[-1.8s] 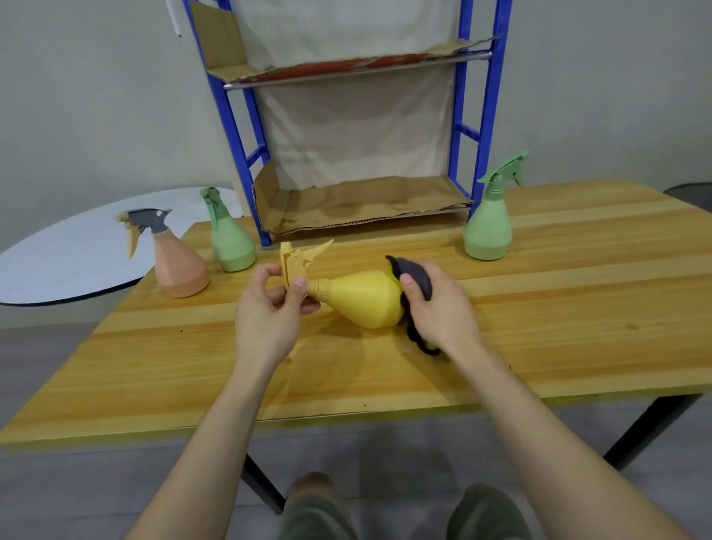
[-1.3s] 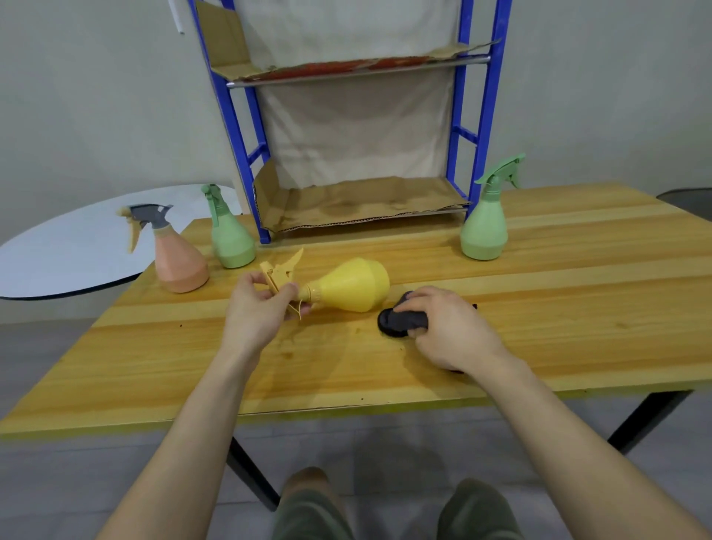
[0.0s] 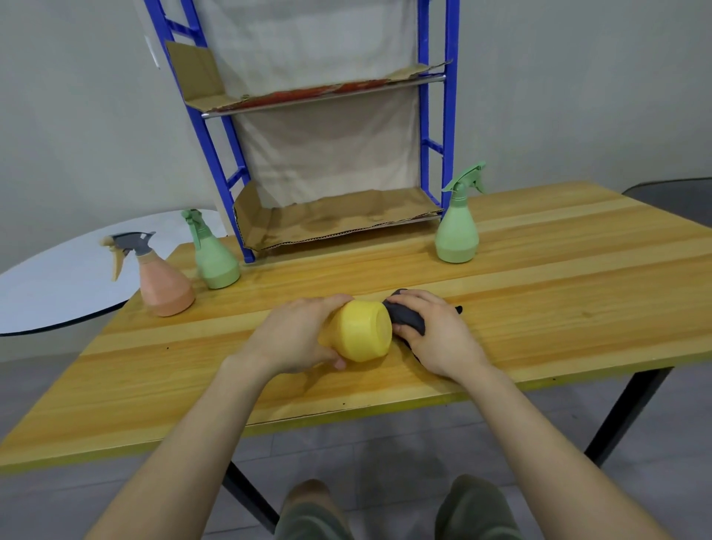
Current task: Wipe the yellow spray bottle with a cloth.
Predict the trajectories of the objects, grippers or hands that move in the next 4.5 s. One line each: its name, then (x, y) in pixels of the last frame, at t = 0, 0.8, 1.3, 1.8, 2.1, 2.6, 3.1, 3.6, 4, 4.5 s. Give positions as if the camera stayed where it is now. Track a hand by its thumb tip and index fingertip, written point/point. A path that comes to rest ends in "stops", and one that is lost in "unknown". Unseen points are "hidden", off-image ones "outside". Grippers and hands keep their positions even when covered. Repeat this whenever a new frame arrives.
yellow spray bottle: (354, 330) (316, 288) (302, 254) (304, 277) (295, 285) (306, 272) (310, 288) (335, 299) (312, 294) (308, 293)
dark grey and yellow cloth: (407, 316) (353, 255) (322, 276) (347, 258) (329, 268) (359, 279) (419, 296) (425, 297) (349, 311) (381, 283)
left hand: (346, 363)/(355, 289) (332, 316)/(295, 253) (333, 312)/(306, 270) (326, 313)/(290, 247) (327, 312)/(289, 243) (327, 309)/(286, 240) (293, 301)/(301, 256) (321, 275)/(334, 246) (289, 229)/(293, 230) (273, 256)/(266, 241)
right hand: (396, 326)/(389, 296) (345, 247)/(334, 220) (337, 300)/(308, 265) (355, 269)/(334, 234) (349, 287)/(324, 252) (361, 286)/(349, 251) (417, 295)/(411, 268) (422, 293)/(428, 269) (345, 323)/(339, 290) (373, 277)/(371, 252)

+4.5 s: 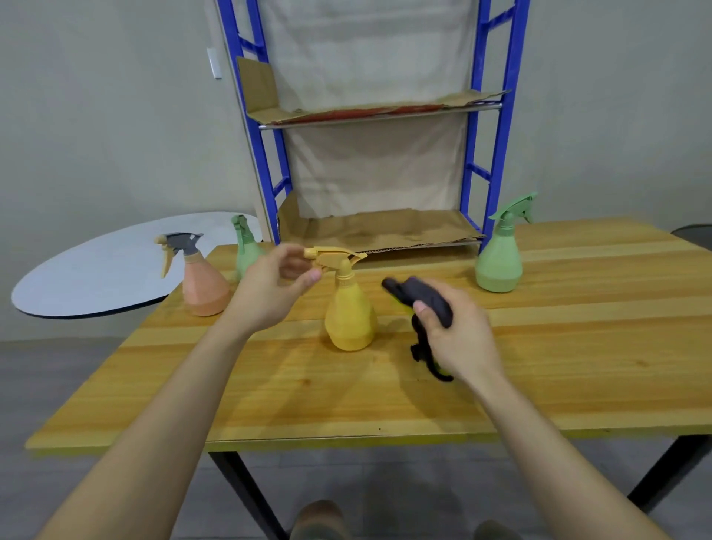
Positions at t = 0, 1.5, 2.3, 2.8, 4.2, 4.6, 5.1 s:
yellow spray bottle: (349, 310) (373, 320) (373, 318) (372, 316) (368, 310) (439, 254) (443, 257)
dark grey and yellow cloth: (425, 307) (372, 262) (413, 299) (447, 281) (470, 299) (496, 332) (495, 332)
left hand: (319, 270)/(313, 254) (333, 283)/(341, 300) (332, 285)/(343, 292) (342, 268)/(364, 237) (358, 268)/(359, 256) (431, 213)/(424, 211) (445, 238)/(416, 216)
right hand: (418, 301)/(417, 275) (352, 260)/(362, 248) (400, 302)/(407, 275) (434, 272)/(445, 250) (464, 307)/(464, 285) (464, 326)/(459, 323) (467, 337)/(469, 314)

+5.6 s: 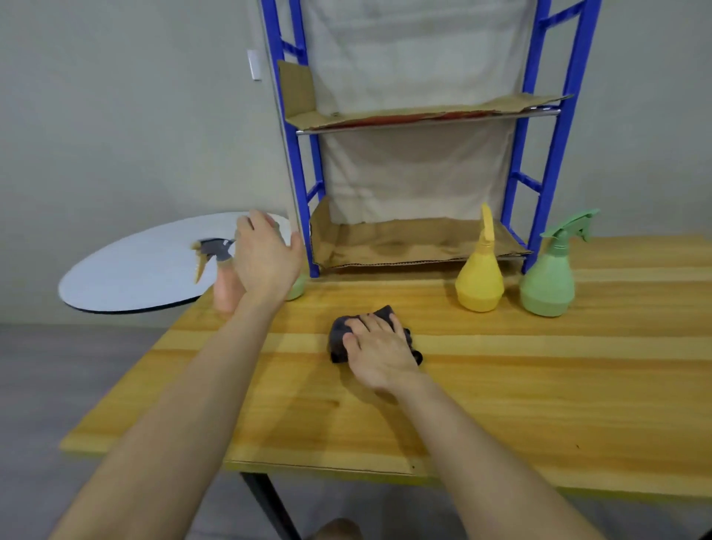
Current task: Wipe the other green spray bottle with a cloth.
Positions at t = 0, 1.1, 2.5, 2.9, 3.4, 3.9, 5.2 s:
green spray bottle: (297, 287) (355, 335) (362, 358) (360, 352) (324, 321) (368, 345) (377, 325)
dark grey and yellow cloth: (363, 334) (433, 381) (371, 340) (411, 351) (370, 340) (411, 352) (462, 358)
left hand: (294, 231)/(271, 227) (347, 290)/(339, 268) (330, 313)/(333, 306) (322, 322)/(320, 315) (334, 320)/(332, 313) (327, 319)/(327, 311) (353, 300)/(371, 270)
right hand: (349, 328)/(347, 321) (448, 367)/(449, 359) (368, 323)/(374, 326) (401, 315)/(402, 326) (350, 334)/(353, 322) (405, 330)/(401, 327) (463, 345)/(462, 319)

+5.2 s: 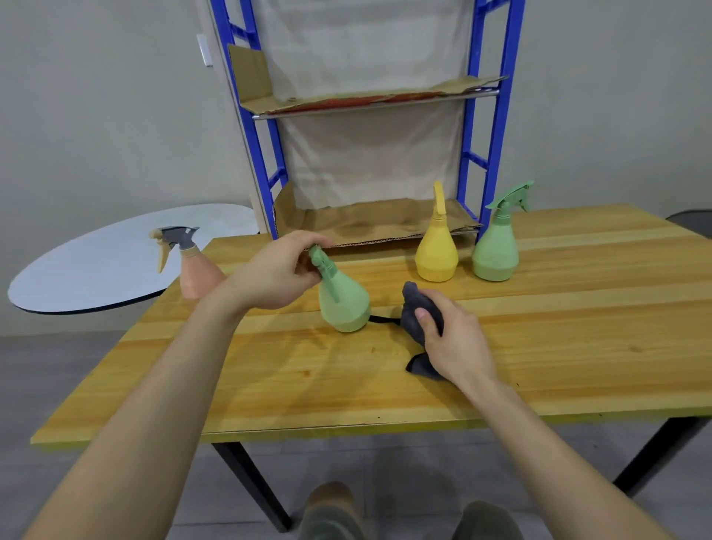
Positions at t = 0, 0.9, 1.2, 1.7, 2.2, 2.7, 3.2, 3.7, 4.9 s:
green spray bottle: (340, 296) (316, 313) (325, 317) (298, 300) (323, 310) (334, 306) (344, 305) (317, 299) (357, 310)
dark grey and yellow cloth: (421, 322) (344, 307) (358, 310) (350, 306) (362, 309) (390, 319) (410, 315) (413, 316) (432, 308)
left hand: (317, 275)/(332, 246) (286, 297)/(286, 297) (293, 302)/(291, 303) (300, 295)/(299, 299) (302, 286)/(301, 300) (290, 277)/(290, 292) (310, 279)/(307, 275) (298, 264)/(307, 242) (353, 253)/(367, 239)
right hand: (421, 309)/(420, 286) (336, 295)/(339, 280) (351, 282)/(350, 279) (323, 309)/(323, 295) (348, 315)/(348, 289) (384, 315)/(382, 287) (403, 288)/(401, 266) (405, 287)/(405, 270) (421, 306)/(417, 294)

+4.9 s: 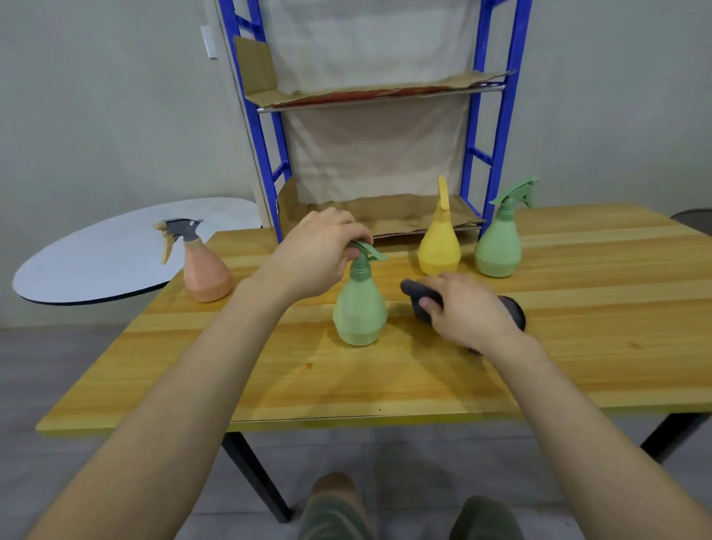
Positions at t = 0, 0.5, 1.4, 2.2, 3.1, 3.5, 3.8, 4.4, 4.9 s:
green spray bottle: (359, 304) (353, 280) (346, 271) (343, 277) (348, 277) (356, 282) (357, 294) (360, 298) (369, 300)
dark grey and yellow cloth: (434, 303) (456, 316) (378, 280) (382, 297) (397, 307) (438, 324) (444, 323) (451, 312) (433, 268)
left hand: (356, 247)/(370, 233) (376, 317)/(387, 299) (370, 305)/(350, 236) (367, 308)/(349, 238) (363, 317)/(346, 241) (351, 311)/(354, 242) (355, 300)/(381, 286) (316, 237)/(309, 205) (333, 255)/(344, 255)
right hand: (423, 301)/(420, 289) (419, 323)/(416, 304) (379, 275)/(375, 246) (383, 292)/(371, 259) (398, 299)/(385, 261) (432, 280)/(413, 260) (431, 316)/(419, 300) (450, 292)/(448, 292) (428, 243)/(406, 228)

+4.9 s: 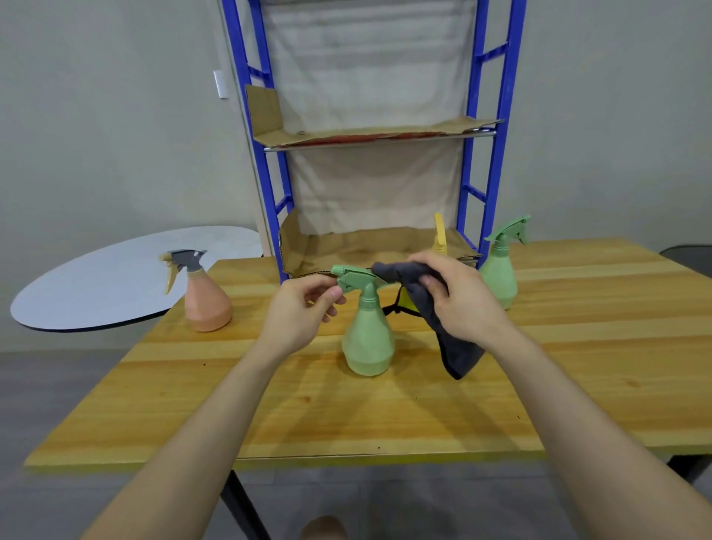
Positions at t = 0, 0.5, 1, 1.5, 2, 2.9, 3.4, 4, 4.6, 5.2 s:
green spray bottle: (368, 333) (370, 332) (363, 330) (358, 330) (351, 331) (354, 336) (356, 338) (361, 339) (347, 333) (351, 337)
dark grey and yellow cloth: (432, 303) (413, 309) (417, 309) (429, 291) (394, 307) (387, 295) (372, 288) (428, 317) (457, 310) (394, 319)
left hand: (334, 288)/(345, 289) (352, 288)/(359, 289) (363, 286)/(368, 284) (350, 282)/(357, 279) (337, 283)/(347, 282) (342, 289)/(349, 280) (335, 289)/(347, 290) (351, 312)/(340, 324) (344, 294)/(349, 274) (339, 291)/(343, 279)
right hand: (427, 278)/(405, 264) (393, 256)/(377, 253) (400, 287)/(398, 276) (429, 269)/(424, 252) (392, 302)/(396, 289) (374, 284)/(376, 276) (362, 286)/(363, 268) (433, 299)/(429, 292) (468, 280)/(463, 273) (389, 306)/(392, 300)

